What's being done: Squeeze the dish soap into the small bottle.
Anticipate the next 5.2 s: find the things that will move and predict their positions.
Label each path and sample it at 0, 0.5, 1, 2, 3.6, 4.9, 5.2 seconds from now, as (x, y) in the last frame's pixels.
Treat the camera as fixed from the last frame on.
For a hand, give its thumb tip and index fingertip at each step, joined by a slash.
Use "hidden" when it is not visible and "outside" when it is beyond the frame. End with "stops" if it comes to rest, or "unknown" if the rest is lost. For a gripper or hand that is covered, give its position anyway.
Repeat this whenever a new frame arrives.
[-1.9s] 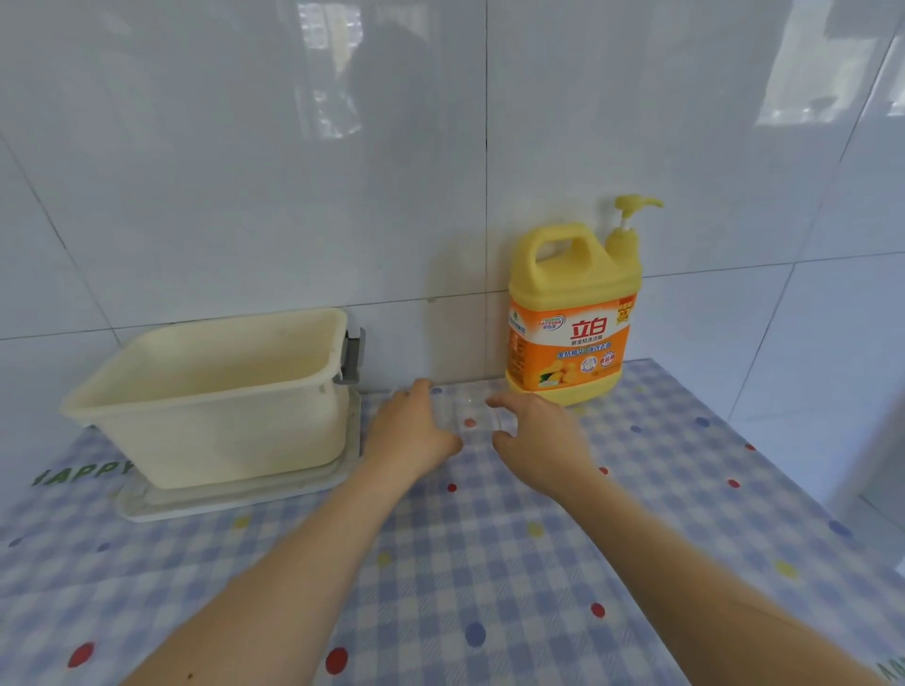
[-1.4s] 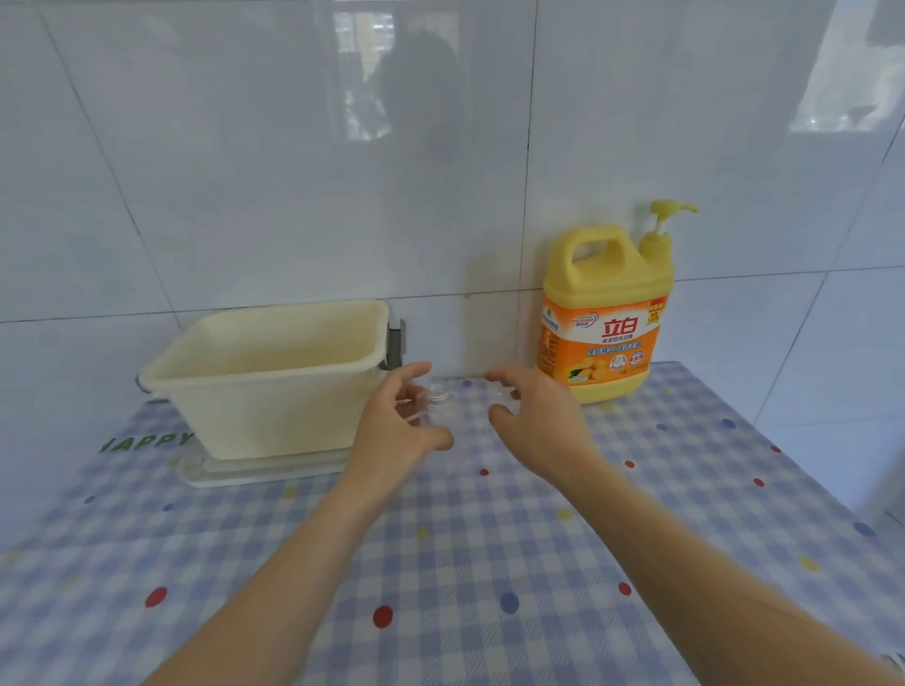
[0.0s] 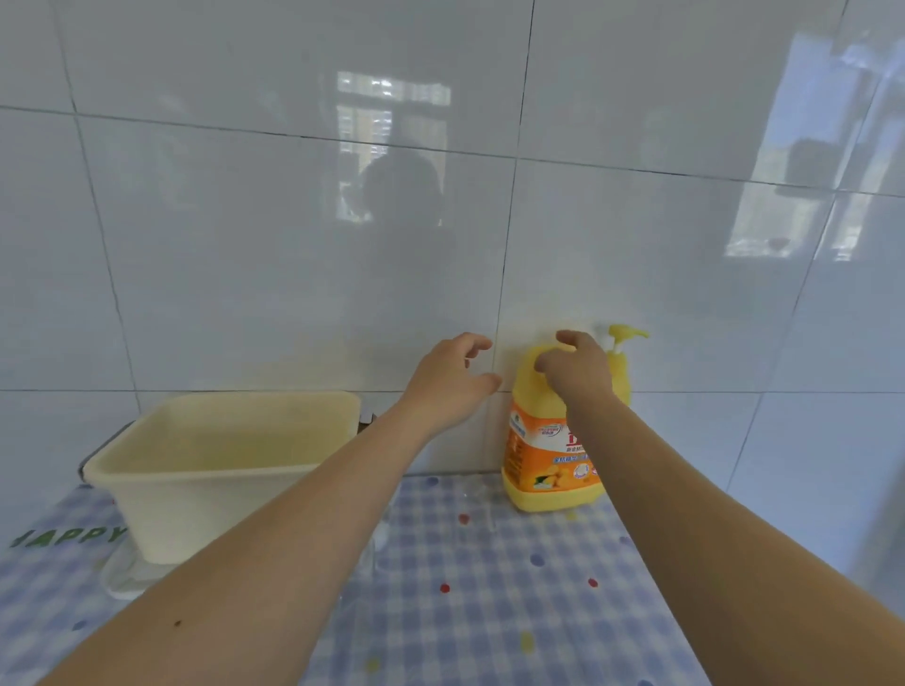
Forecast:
yellow dish soap jug with pump: (563, 429) (570, 439) (590, 506) (535, 527) (521, 521) stops
small clear plastic bottle: (475, 505) (475, 505) hidden hidden (426, 424) (421, 444) (429, 442)
left hand: (499, 372)/(490, 337) (494, 369)/(486, 334) (503, 364)/(494, 323) (402, 393)/(402, 371) (451, 454)/(428, 398) (433, 478)/(435, 421) (442, 473)/(444, 421)
right hand: (544, 365)/(556, 337) (569, 355)/(586, 332) (600, 397)/(600, 357) (493, 380)/(485, 382) (478, 350)/(439, 342) (479, 386)/(469, 396) (463, 372)/(461, 392)

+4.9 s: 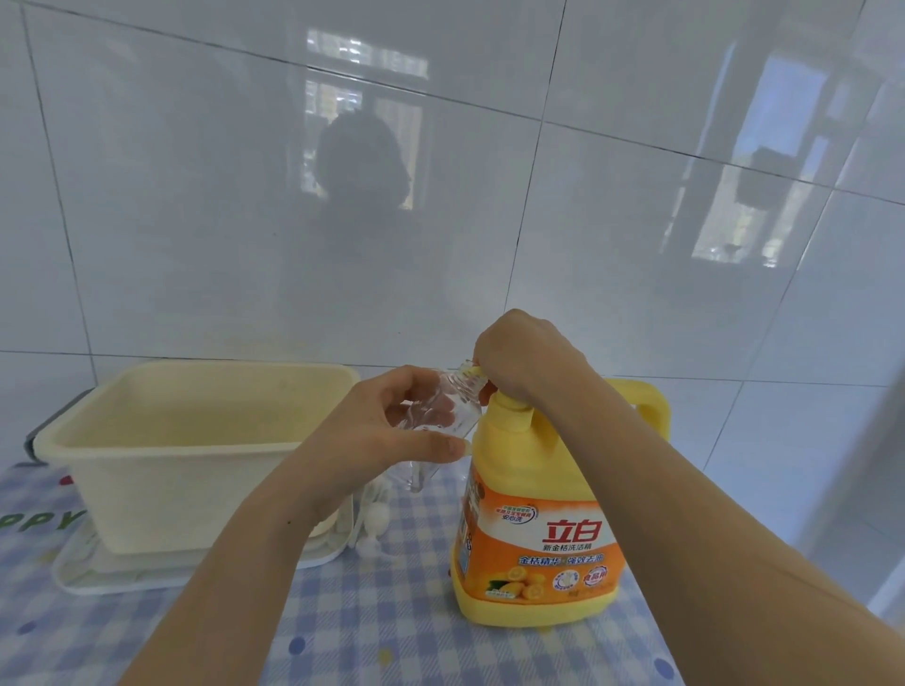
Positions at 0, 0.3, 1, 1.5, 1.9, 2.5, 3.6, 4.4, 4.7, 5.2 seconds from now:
small clear plastic bottle: (440, 421) (446, 421) (440, 416) (440, 430) (442, 430) (446, 415) (451, 431) (455, 425) (452, 443) (452, 435)
left hand: (472, 456)/(460, 395) (474, 451)/(471, 396) (469, 444)/(465, 383) (476, 458)/(468, 399) (478, 459)/(469, 399) (478, 437)/(463, 379) (473, 489)/(473, 404) (460, 480)/(471, 404) (456, 502)/(465, 423) (474, 502)/(460, 426)
right hand: (504, 360)/(497, 369) (487, 344)/(483, 366) (499, 336)/(480, 346) (504, 352)/(496, 361) (505, 352)/(486, 362) (506, 322)/(473, 333) (506, 343)/(488, 352) (509, 335)/(513, 360) (506, 362)/(509, 387) (508, 361)/(515, 391)

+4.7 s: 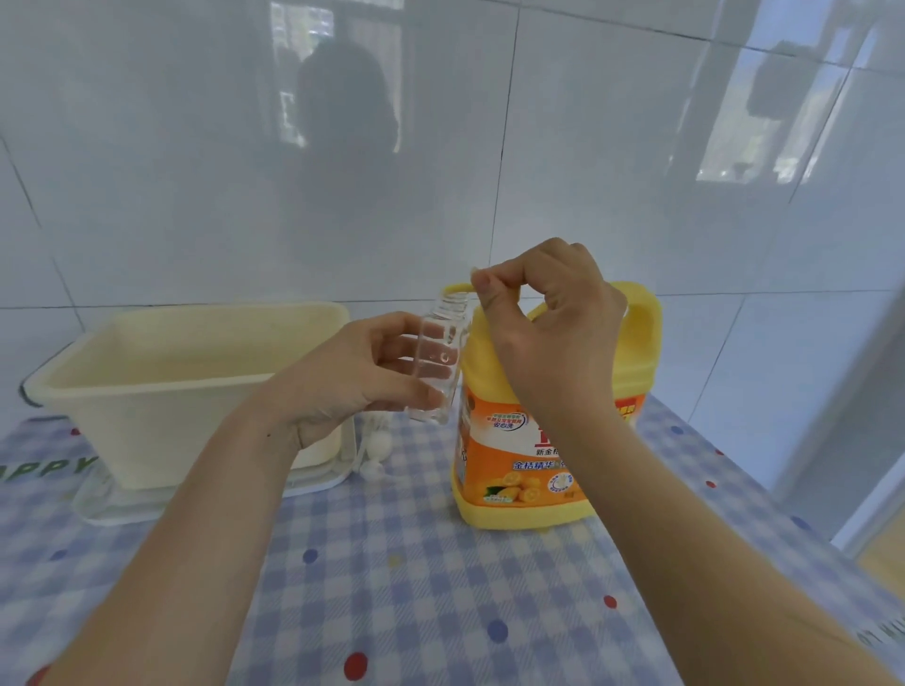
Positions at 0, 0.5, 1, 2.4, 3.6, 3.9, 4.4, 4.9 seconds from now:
small clear plastic bottle: (438, 359) (439, 352) (443, 339) (439, 352) (432, 358) (432, 358) (443, 335) (435, 341)
left hand: (444, 413)/(452, 341) (464, 412)/(448, 345) (476, 370)/(439, 320) (465, 384)/(440, 331) (455, 396)/(436, 336) (458, 393)/(437, 337) (476, 357)/(444, 310) (464, 363)/(437, 312)
right hand: (486, 269)/(492, 296) (489, 268)/(498, 300) (500, 220)/(497, 259) (499, 253)/(497, 288) (503, 263)/(497, 300) (501, 262)/(495, 302) (504, 219)/(502, 262) (505, 226)/(497, 260)

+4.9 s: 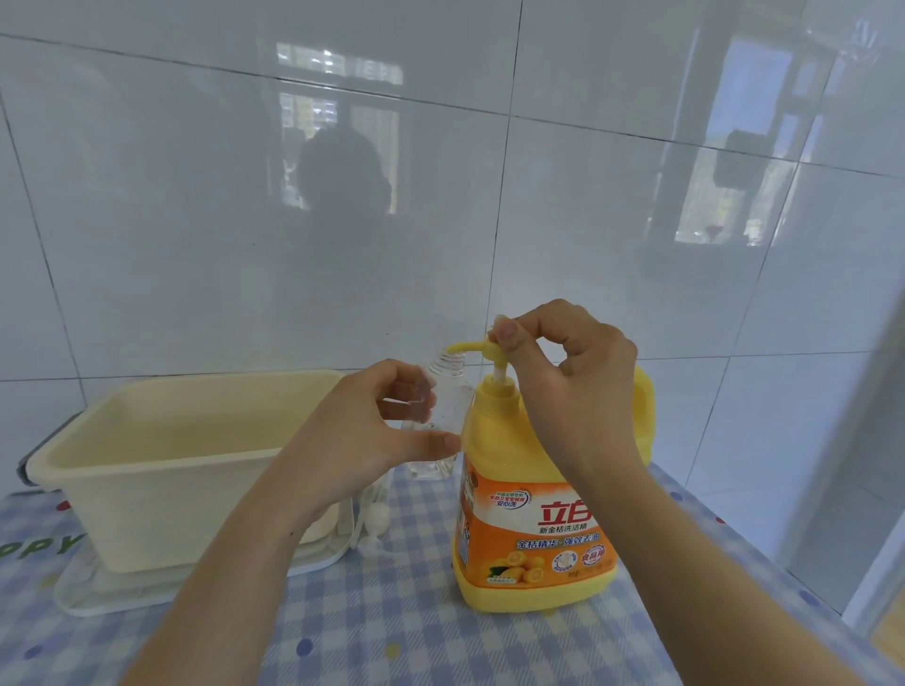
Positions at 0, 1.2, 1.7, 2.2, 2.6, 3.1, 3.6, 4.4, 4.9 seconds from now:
left hand: (468, 440)/(440, 388) (468, 453)/(440, 397) (466, 449)/(437, 393) (461, 463)/(439, 407) (463, 469)/(442, 414) (460, 443)/(439, 394) (468, 445)/(443, 392) (469, 460)/(445, 403) (451, 485)/(443, 406)
right hand: (505, 313)/(497, 343) (507, 312)/(513, 346) (506, 308)/(505, 342) (503, 344)/(507, 378) (503, 346)/(507, 382) (503, 305)/(507, 343) (506, 313)/(509, 352) (505, 350)/(507, 384) (506, 337)/(510, 371)

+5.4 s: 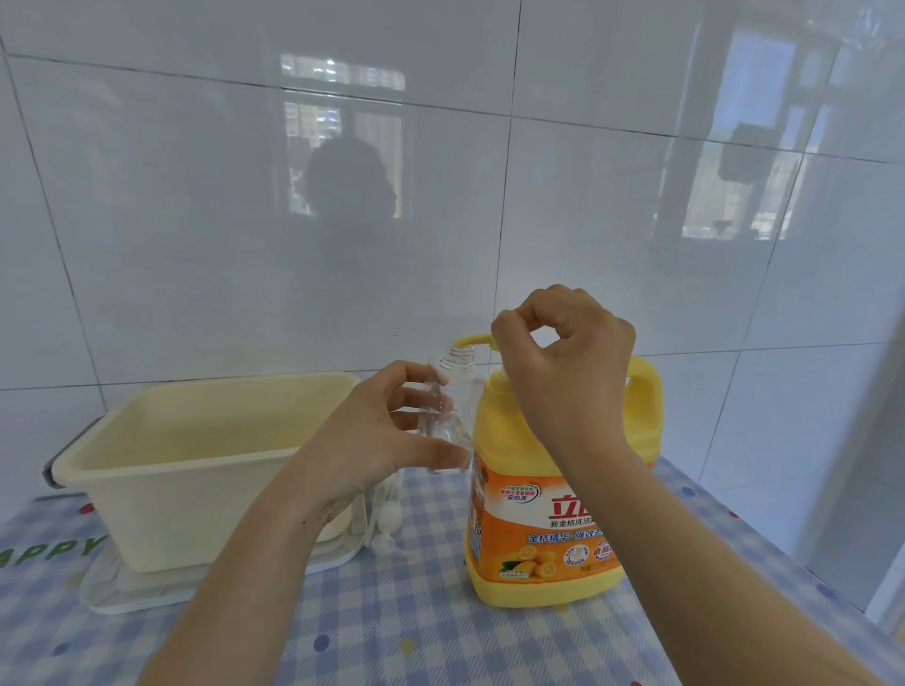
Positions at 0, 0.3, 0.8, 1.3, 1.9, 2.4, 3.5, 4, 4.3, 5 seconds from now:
small clear plastic bottle: (448, 410) (444, 417) (444, 430) (446, 427) (449, 409) (447, 427) (446, 412) (447, 413) (445, 430) (448, 430)
left hand: (467, 464)/(450, 388) (458, 469)/(446, 396) (458, 480)/(448, 407) (456, 479)/(445, 406) (467, 465)/(449, 391) (461, 482)/(447, 405) (462, 468)/(449, 389) (464, 464)/(448, 387) (462, 485)/(449, 408) (466, 485)/(452, 407)
right hand: (515, 316)/(518, 347) (511, 326)/(516, 361) (512, 344)/(512, 382) (511, 343)/(516, 380) (514, 309)/(520, 342) (513, 345)/(519, 382) (513, 311)/(513, 351) (511, 305)/(515, 351) (509, 339)/(518, 380) (511, 336)/(518, 379)

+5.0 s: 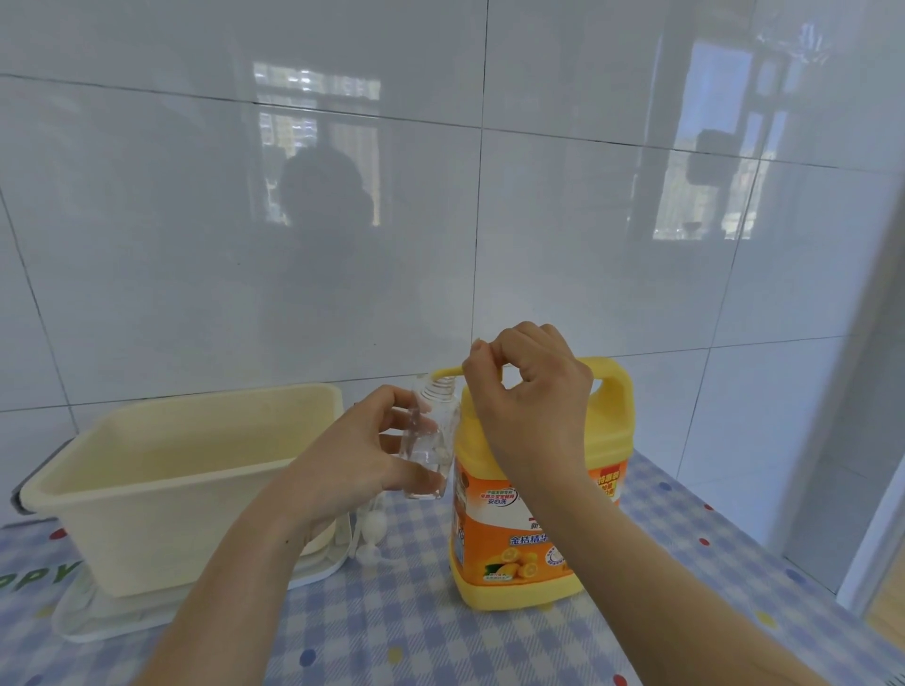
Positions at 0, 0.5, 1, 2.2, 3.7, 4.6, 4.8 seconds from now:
small clear plastic bottle: (428, 437) (428, 419) (427, 423) (431, 435) (427, 438) (425, 419) (425, 418)
left hand: (448, 491)/(432, 414) (448, 467)/(429, 393) (446, 469)/(430, 397) (454, 480)/(437, 411) (447, 474)/(429, 409) (445, 451)/(427, 390) (445, 450)/(429, 392)
right hand: (486, 342)/(495, 385) (488, 298)/(482, 343) (481, 318)/(490, 365) (485, 335)/(497, 378) (485, 348)/(498, 389) (482, 299)/(485, 345) (474, 304)/(480, 345)

